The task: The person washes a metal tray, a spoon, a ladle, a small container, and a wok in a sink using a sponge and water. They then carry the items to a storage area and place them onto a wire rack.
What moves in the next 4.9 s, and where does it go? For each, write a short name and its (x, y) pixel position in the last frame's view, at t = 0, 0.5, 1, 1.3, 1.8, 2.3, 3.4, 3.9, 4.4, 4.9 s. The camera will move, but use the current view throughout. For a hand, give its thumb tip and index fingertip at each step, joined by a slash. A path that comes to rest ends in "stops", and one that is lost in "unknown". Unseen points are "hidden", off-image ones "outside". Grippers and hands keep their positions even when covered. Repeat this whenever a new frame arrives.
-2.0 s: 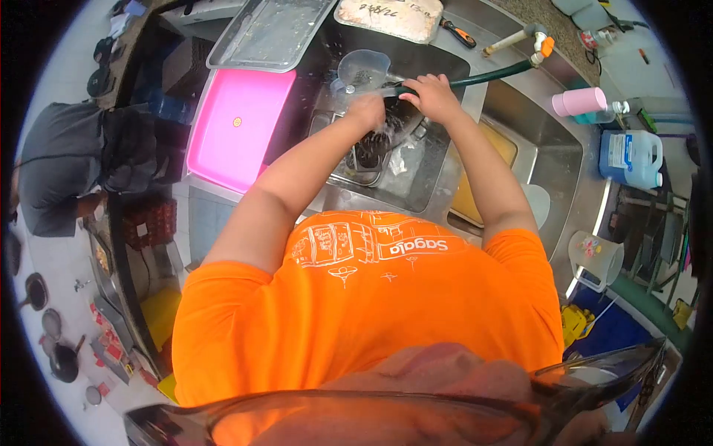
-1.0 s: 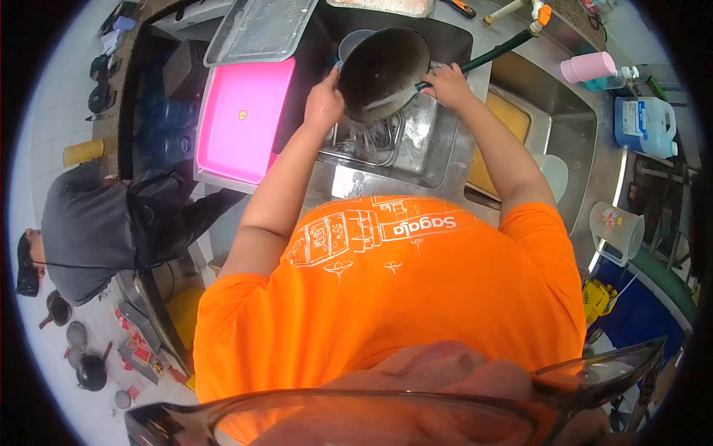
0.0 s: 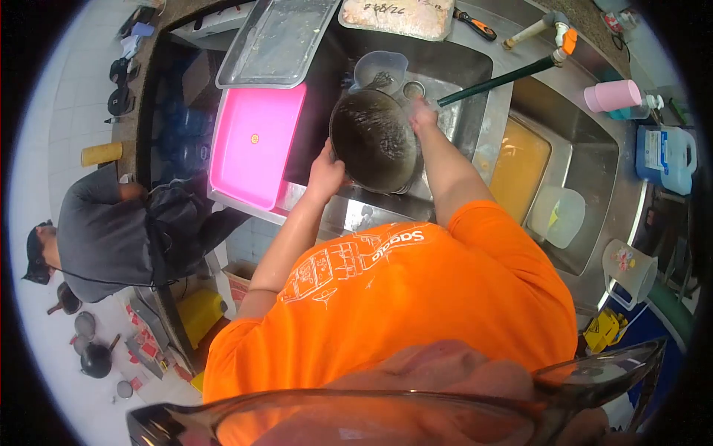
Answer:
dark two-handled wok: (373, 140) (376, 142) (396, 137) (376, 128) (353, 137) (378, 142) (252, 149) (245, 180) (247, 174) (246, 171)
green rubber hose: (497, 81) (497, 81) (497, 81) (497, 81) (495, 82) (481, 86) (494, 85) stops
small rectangular steel container: hidden hidden (353, 169) (353, 169) (353, 169) (353, 169) (353, 169) (378, 151) (368, 157) (400, 125)
left hand: (340, 164)/(334, 137) (345, 163)/(335, 138) (376, 192)/(363, 150) (324, 177)/(339, 162) (310, 150)/(319, 143) (341, 145)/(349, 144) (171, 221)/(186, 205) (228, 235)/(237, 222) (240, 246)/(240, 228) (241, 253)/(228, 236)
right hand: (416, 98)/(416, 99) (408, 101)/(400, 105) (412, 111)/(402, 110) (417, 146)/(407, 134) (447, 107)/(448, 97) (425, 111)/(431, 102) (436, 169)/(434, 161) (379, 167)/(386, 164) (387, 147)/(390, 151) (418, 122)/(417, 125)

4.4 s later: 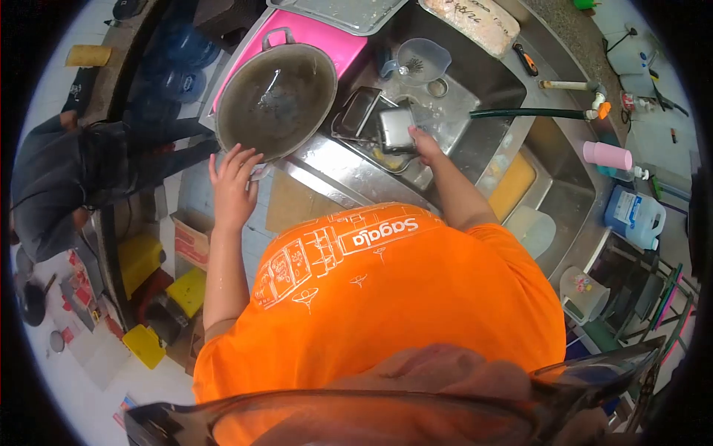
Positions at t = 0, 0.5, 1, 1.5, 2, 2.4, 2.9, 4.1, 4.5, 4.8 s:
small rectangular steel container: (396, 129) (432, 111) (426, 111) (439, 110) (426, 117) (438, 104) (436, 122) (265, 95) stops
small rectangular steel container: (359, 113) (359, 113) (359, 113) (359, 113) (359, 113) (359, 113) (359, 113) (365, 116) (415, 128) (438, 118)
left hand: (250, 181)/(260, 157) (249, 189)/(244, 163) (279, 216)/(280, 199) (277, 252)/(273, 239) (277, 264)/(270, 259) (273, 260)/(272, 255) (271, 251)/(273, 247) (250, 166)/(236, 163) stops
right hand: (411, 127)/(408, 131) (444, 114)/(438, 116) (430, 125)/(432, 124) (450, 117)/(443, 117) (432, 128)/(433, 124) (444, 116)/(445, 113) (452, 132)/(443, 129) (372, 121)/(368, 117) (424, 125)/(427, 125) (449, 118)/(449, 119)

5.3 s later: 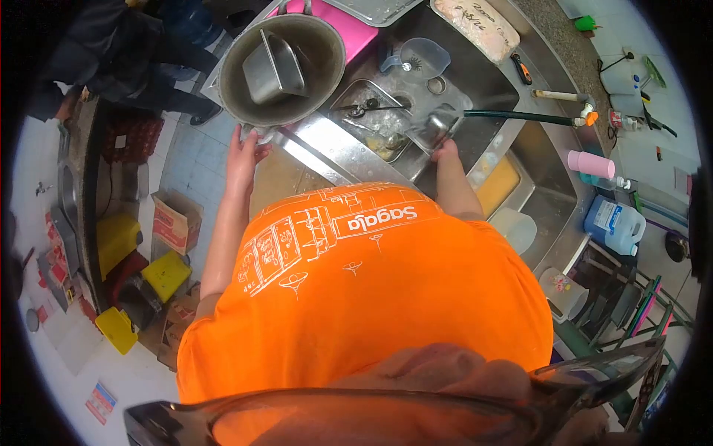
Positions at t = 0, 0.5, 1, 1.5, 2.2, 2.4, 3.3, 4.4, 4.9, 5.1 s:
small rectangular steel container: (273, 68) (273, 68) (273, 68) (273, 68) (268, 65) (266, 64) (274, 68) (311, 39) (385, 86) (389, 89)
small rectangular steel container: (436, 127) (439, 104) (429, 109) (425, 111) (290, 58) (286, 58) (285, 64) (329, 46) (387, 100) (391, 102)
large black double-ended spoon: (353, 110) (353, 110) (353, 110) (353, 110) hidden hidden (363, 112) (407, 118) (419, 116) (427, 123)
small black double-ended spoon: (384, 107) (384, 107) (384, 107) (384, 107) hidden hidden (376, 123) (414, 112) (409, 120) (418, 124)
left hand: (254, 131)/(240, 128) (235, 136)/(233, 133) (237, 158)/(238, 154) (235, 178)/(229, 170) (271, 81)/(263, 67) (269, 82)/(262, 69) (217, 159)/(208, 146) (328, 66)/(344, 33) (383, 119)/(418, 116) (387, 121)/(422, 118)
right hand: (442, 134)/(439, 131) (439, 118)/(445, 111) (441, 116)/(444, 109) (439, 118)/(431, 115) (271, 56)/(270, 61) (280, 57)/(278, 62) (376, 120)/(375, 117) (412, 114)/(409, 111) (432, 116)/(428, 109) (443, 124)/(439, 119)

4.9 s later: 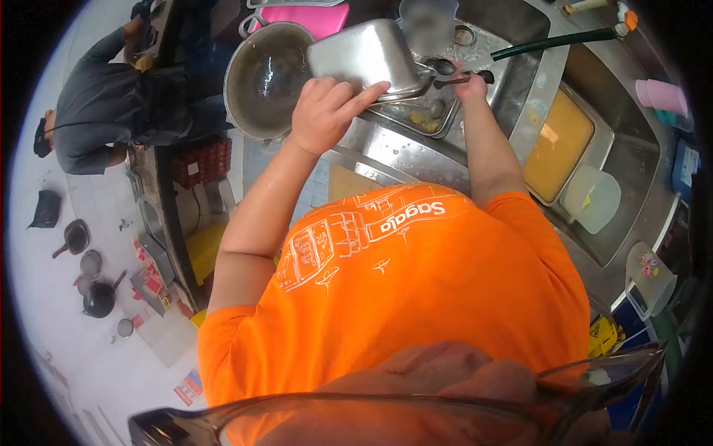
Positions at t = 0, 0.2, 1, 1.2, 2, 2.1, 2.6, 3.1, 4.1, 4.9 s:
small rectangular steel container: (362, 60) (369, 61) (253, 87) (259, 87) (260, 84) (258, 85) (255, 86) (269, 78) stops
small rectangular steel container: (373, 74) (379, 74) (253, 82) (263, 82) (258, 81) (255, 82) (250, 85) (267, 74) stops
large black double-ended spoon: (460, 74) (471, 79) (475, 94) (467, 89) (335, 28) (296, 40) (283, 39) stops
small black double-ended spoon: (455, 81) (465, 83) (465, 76) (470, 74) (366, 74) (359, 86) (322, 71) stops
small steel ladle: (422, 108) (422, 108) (422, 108) (422, 108) (422, 108) (422, 108) (422, 108) (425, 106) (469, 67) (382, 50)
left hand: (351, 101)/(384, 84) (357, 102)/(391, 84) (239, 104)/(221, 83) (247, 100)/(230, 82) (246, 101)/(226, 88) (243, 103)/(223, 90) (237, 102)/(221, 90) (258, 86)/(240, 78) (299, 227)/(296, 216) (302, 211)/(304, 206)
right hand: (468, 70)/(461, 64) (484, 76)/(478, 71) (463, 86)/(464, 78) (465, 78)/(464, 70) (338, 24)/(335, 25) (302, 40)/(306, 42) (292, 42)/(297, 42) (416, 103)/(418, 102) (466, 65)/(465, 61) (382, 48)/(379, 53)

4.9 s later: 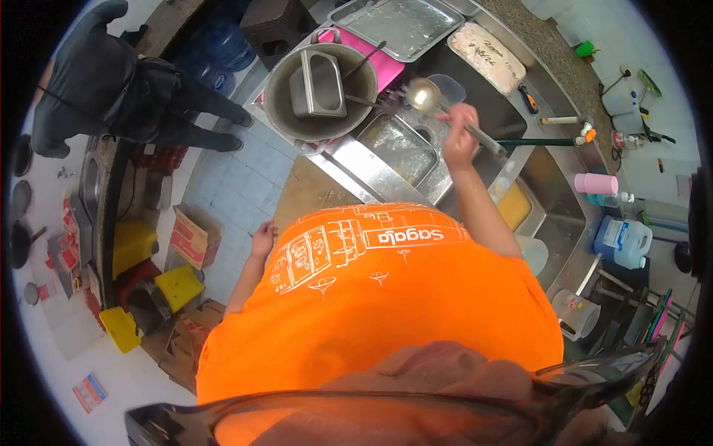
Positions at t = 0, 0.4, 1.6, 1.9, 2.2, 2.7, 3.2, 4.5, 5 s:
dark two-handled wok: (320, 93) (320, 92) (436, 171) (485, 325) (487, 373) (468, 441) outside outside outside
small rectangular steel container: (315, 86) (315, 86) (443, 168) (485, 334) (489, 381) outside outside outside outside
small rectangular steel container: (324, 84) (324, 84) (447, 181) (482, 344) (485, 386) outside outside outside outside
large black double-ended spoon: (363, 61) (363, 61) (492, 214) (484, 342) (469, 404) outside outside outside outside
small black double-ended spoon: (365, 103) hidden (428, 226) (451, 324) (459, 372) (439, 431) outside outside outside
small steel ladle: (448, 114) (352, 102) (401, 235) (432, 346) (443, 397) (452, 445) outside outside outside
left hand: (273, 225)/(274, 221) (310, 143)/(323, 140) (350, 206)/(370, 189) (433, 335)/(440, 333) (462, 366)/(465, 369) (474, 433)/(475, 434) outside outside outside
right hand: (452, 113)/(446, 115) (356, 107)/(349, 93) (324, 372)/(331, 371) (284, 376)/(286, 375) (296, 376)/(293, 374) (327, 390)/(322, 386) outside outside outside

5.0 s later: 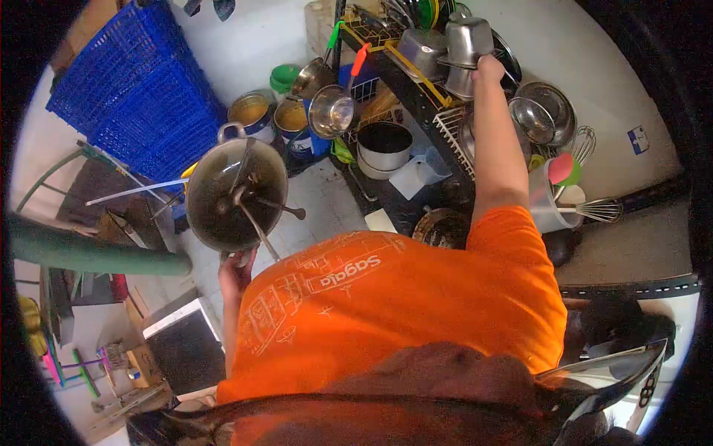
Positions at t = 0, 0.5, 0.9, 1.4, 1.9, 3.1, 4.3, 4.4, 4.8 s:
dark two-handled wok: (236, 195) (252, 171) (263, 164) (256, 168) (254, 172) (265, 162) (334, 157) (336, 158) (343, 163)
small rectangular steel container: (468, 40) (478, 48) (476, 40) (483, 39) (502, 31) (440, 67) hidden hidden (447, 62)
small rectangular steel container: (468, 51) (476, 59) (475, 51) (479, 50) (500, 40) (443, 74) hidden hidden (445, 71)
large black double-ended spoon: (242, 167) (260, 141) (270, 135) (264, 139) (262, 143) (273, 136) (357, 136) (362, 138) (374, 139)
small black double-ended spoon: (277, 206) (295, 192) (302, 189) (295, 192) (295, 196) (303, 192) (569, 187) stops
small steel ladle: (252, 219) (261, 197) (268, 189) (263, 194) (262, 198) (268, 186) (327, 182) (328, 182) (333, 188)
left hand: (238, 259)/(232, 239) (243, 234)/(238, 214) (246, 226)/(244, 204) (241, 227)/(240, 208) (240, 231)/(239, 213) (247, 217)/(248, 198) (289, 203)/(299, 180) (287, 206)/(298, 182) (286, 212)/(297, 190)
right hand: (478, 58)/(474, 59) (494, 61)/(493, 66) (493, 57)/(492, 60) (501, 53)/(498, 56) (519, 52)/(514, 50) (470, 70)/(473, 71) (526, 169)/(545, 167) (416, 154)/(414, 133) (395, 146)/(395, 138)

